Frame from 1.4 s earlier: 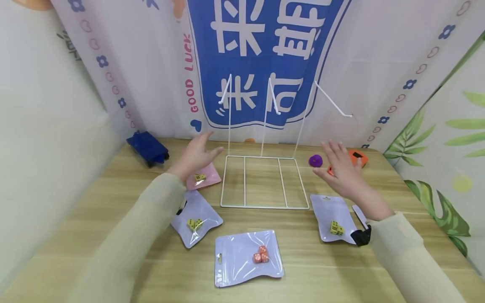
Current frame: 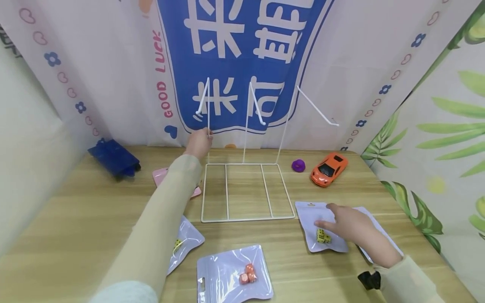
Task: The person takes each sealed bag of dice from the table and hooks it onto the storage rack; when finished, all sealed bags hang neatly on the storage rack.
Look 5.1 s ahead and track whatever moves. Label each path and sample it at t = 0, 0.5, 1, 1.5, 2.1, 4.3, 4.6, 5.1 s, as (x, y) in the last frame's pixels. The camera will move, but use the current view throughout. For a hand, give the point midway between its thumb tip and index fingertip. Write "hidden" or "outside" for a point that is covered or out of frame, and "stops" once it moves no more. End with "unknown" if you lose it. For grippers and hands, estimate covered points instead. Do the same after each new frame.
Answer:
purple bag of yellow dice: (320, 226) (316, 227) (320, 220) (334, 175) (327, 155) (290, 113) stops
purple bag of yellow dice: (377, 233) (377, 233) (377, 233) (377, 233) (377, 233) (377, 233) (357, 230) (359, 223)
right hand: (314, 215) (313, 221) (324, 206) (337, 174) (331, 154) (355, 223) (356, 226) (364, 210)

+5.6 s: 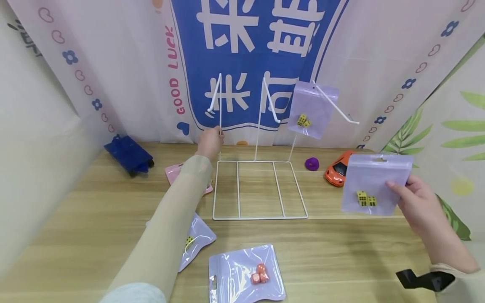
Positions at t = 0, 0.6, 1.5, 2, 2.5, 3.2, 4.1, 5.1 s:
purple bag of yellow dice: (375, 184) (354, 150) (325, 119) (319, 115) stops
purple bag of red dice: (246, 274) (246, 274) (246, 274) (246, 274) (246, 274) (246, 274) (250, 268) (355, 148)
right hand: (379, 177) (354, 139) (327, 117) (324, 114) (308, 166) (236, 255) (251, 259) (348, 152)

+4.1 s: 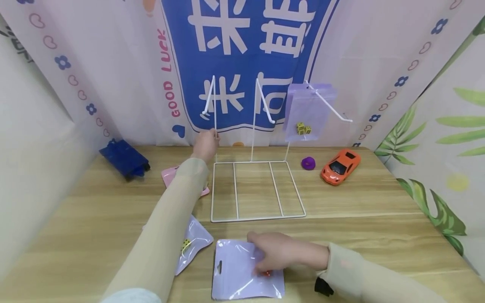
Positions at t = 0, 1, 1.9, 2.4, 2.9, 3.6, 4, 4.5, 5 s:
purple bag of red dice: (247, 269) (348, 147) (321, 125) (317, 122) stops
purple bag of yellow dice: (192, 242) (192, 242) (192, 242) (192, 242) (192, 242) (192, 242) (192, 242) (180, 244) (182, 244)
left hand: (212, 139) (212, 139) (212, 139) (212, 139) (212, 139) (212, 140) (181, 176) (157, 228) (163, 224)
right hand: (247, 260) (341, 151) (316, 128) (313, 125) (302, 168) (290, 196) stops

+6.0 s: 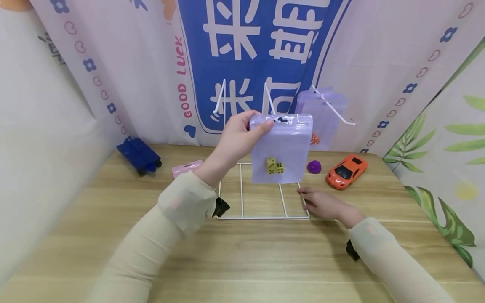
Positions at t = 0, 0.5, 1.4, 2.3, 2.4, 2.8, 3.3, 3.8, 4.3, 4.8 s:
purple bag of yellow dice: (280, 149) (271, 133) (267, 110) (262, 106) stops
pink bag of yellow dice: (186, 171) (186, 171) (186, 171) (186, 171) (186, 171) (190, 173) (189, 174) (245, 157) (278, 140) hidden
left hand: (264, 123) (258, 113) (249, 93) (183, 164) (179, 166) (176, 177) (183, 169) (239, 146) (263, 126) unknown

